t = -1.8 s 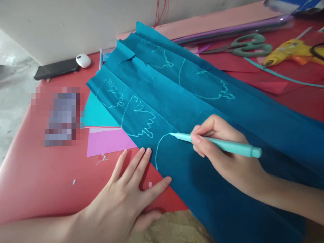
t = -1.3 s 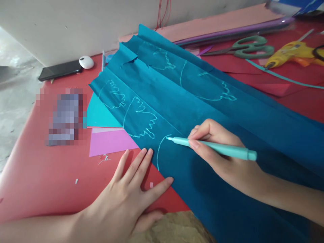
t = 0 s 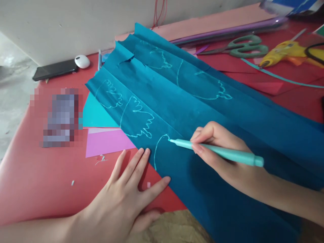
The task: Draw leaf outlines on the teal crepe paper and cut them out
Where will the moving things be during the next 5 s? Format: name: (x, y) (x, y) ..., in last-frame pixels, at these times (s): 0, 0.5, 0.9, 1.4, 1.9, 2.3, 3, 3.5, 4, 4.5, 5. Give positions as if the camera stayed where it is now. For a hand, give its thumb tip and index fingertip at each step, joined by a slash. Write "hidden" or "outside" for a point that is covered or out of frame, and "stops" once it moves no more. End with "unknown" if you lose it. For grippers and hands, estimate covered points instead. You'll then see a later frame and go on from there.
mint green marker pen: (218, 151) (221, 152) (226, 160) (228, 159) (236, 163) (240, 171) (222, 175) (222, 175) (239, 174) (244, 162) (218, 160)
right hand: (191, 144)/(200, 150) (193, 144)/(204, 150) (196, 150)/(206, 156) (198, 148)/(208, 155) (203, 148)/(216, 159) (204, 152)/(214, 164) (193, 165)/(201, 170) (191, 164)/(200, 169) (204, 159)/(215, 170) (206, 148)/(215, 158) (191, 156)/(203, 161)

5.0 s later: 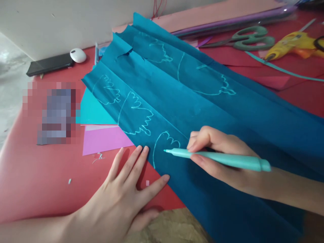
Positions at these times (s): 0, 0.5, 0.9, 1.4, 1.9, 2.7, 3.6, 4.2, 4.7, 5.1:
mint green marker pen: (218, 158) (233, 159) (228, 160) (246, 162) (260, 171) hidden (256, 190) (258, 183) (255, 196) (254, 202)
right hand: (189, 154)/(202, 159) (197, 152)/(212, 159) (195, 153)/(207, 161) (208, 150)/(223, 161) (227, 154)/(240, 171) unknown

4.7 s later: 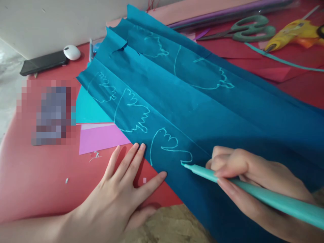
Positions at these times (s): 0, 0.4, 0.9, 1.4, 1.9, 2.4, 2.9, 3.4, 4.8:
mint green marker pen: (254, 192) (254, 198) (252, 194) (253, 185) (249, 184) (246, 186) (247, 187) (246, 187) (249, 191)
left hand: (154, 201)/(167, 172) (160, 205)/(167, 173) (160, 203)/(167, 172) (156, 202)/(166, 173) (161, 207)/(163, 173) stops
right hand: (218, 173)/(230, 186) (215, 175)/(226, 187) (219, 175)/(232, 189) (223, 164)/(232, 178) (209, 163)/(222, 181) (208, 169)/(224, 186) (208, 168)/(223, 185) (208, 168)/(225, 184) (213, 175)/(234, 193)

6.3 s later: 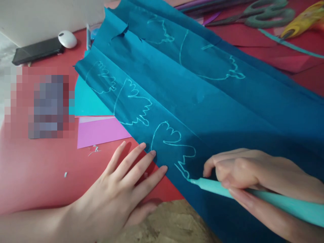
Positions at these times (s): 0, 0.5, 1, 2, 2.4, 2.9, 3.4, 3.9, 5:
mint green marker pen: (258, 198) (239, 161) (236, 163) (229, 156) (213, 160) (242, 151) (233, 130) (191, 135) (192, 120)
teal crepe paper sheet: (210, 107) (210, 107) (210, 107) (210, 107) (210, 107) (210, 107) (209, 109) (199, 104) (190, 99)
left hand: (161, 202)/(166, 169) (158, 209)/(170, 179) (158, 206)/(170, 176) (160, 208)/(171, 177) (161, 208)/(171, 177) (160, 208)/(170, 176) (161, 209)/(165, 175) (165, 235)/(172, 209) (157, 208)/(148, 169)
right hand: (221, 176)/(245, 199) (192, 157)/(212, 164) (195, 158)/(216, 170) (189, 152)/(211, 160) (181, 158)/(203, 163) (194, 150)/(219, 159) (196, 142)/(184, 130) (186, 168)/(165, 132) (185, 158)/(166, 115)

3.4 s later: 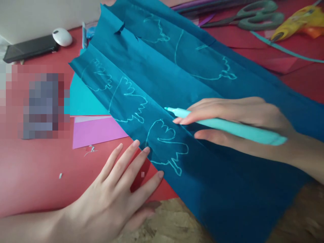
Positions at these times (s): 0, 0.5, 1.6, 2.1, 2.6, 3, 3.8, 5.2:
mint green marker pen: (226, 126) (187, 133) (188, 118) (186, 117) (179, 103) (178, 103) (180, 99) (179, 102)
teal crepe paper sheet: (204, 107) (194, 103) (186, 98) (184, 97) (178, 85) (178, 84) stops
left hand: (158, 207)/(162, 173) (161, 233)/(169, 207) (154, 206)/(145, 168) (156, 210)/(141, 165) (156, 217)/(156, 181) (154, 211)/(156, 180) (156, 213)/(157, 179) (157, 212)/(157, 178)
right hand: (191, 139)/(180, 128) (182, 166)/(162, 131) (181, 156)/(162, 114) (178, 154)/(161, 112) (173, 139)/(156, 99) (173, 138)/(157, 99) (177, 137)/(158, 96) (171, 127)/(155, 101)

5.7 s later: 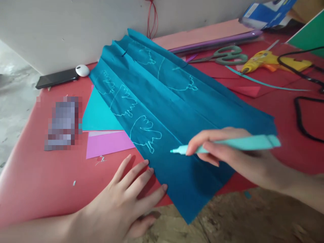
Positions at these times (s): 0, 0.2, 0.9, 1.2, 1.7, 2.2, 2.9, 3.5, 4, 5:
mint green marker pen: (227, 146) (210, 180) (204, 181) (204, 183) (205, 179) (205, 175) (207, 172) (216, 157) (218, 154) (223, 157)
left hand: (161, 213)/(164, 186) (160, 214)/(166, 185) (161, 218)/(170, 189) (160, 216)/(168, 189) (160, 215)/(170, 188) (162, 220)/(167, 188) (161, 221)/(167, 188) (162, 220)/(168, 187) stops
right hand: (194, 144)/(189, 158) (189, 183)/(195, 181) (183, 183)/(191, 184) (183, 184)/(190, 186) (183, 178)/(192, 181) (183, 173)/(194, 178) (183, 169)/(193, 173) (190, 148)/(200, 156) (193, 142)/(202, 149) (198, 146)/(208, 154)

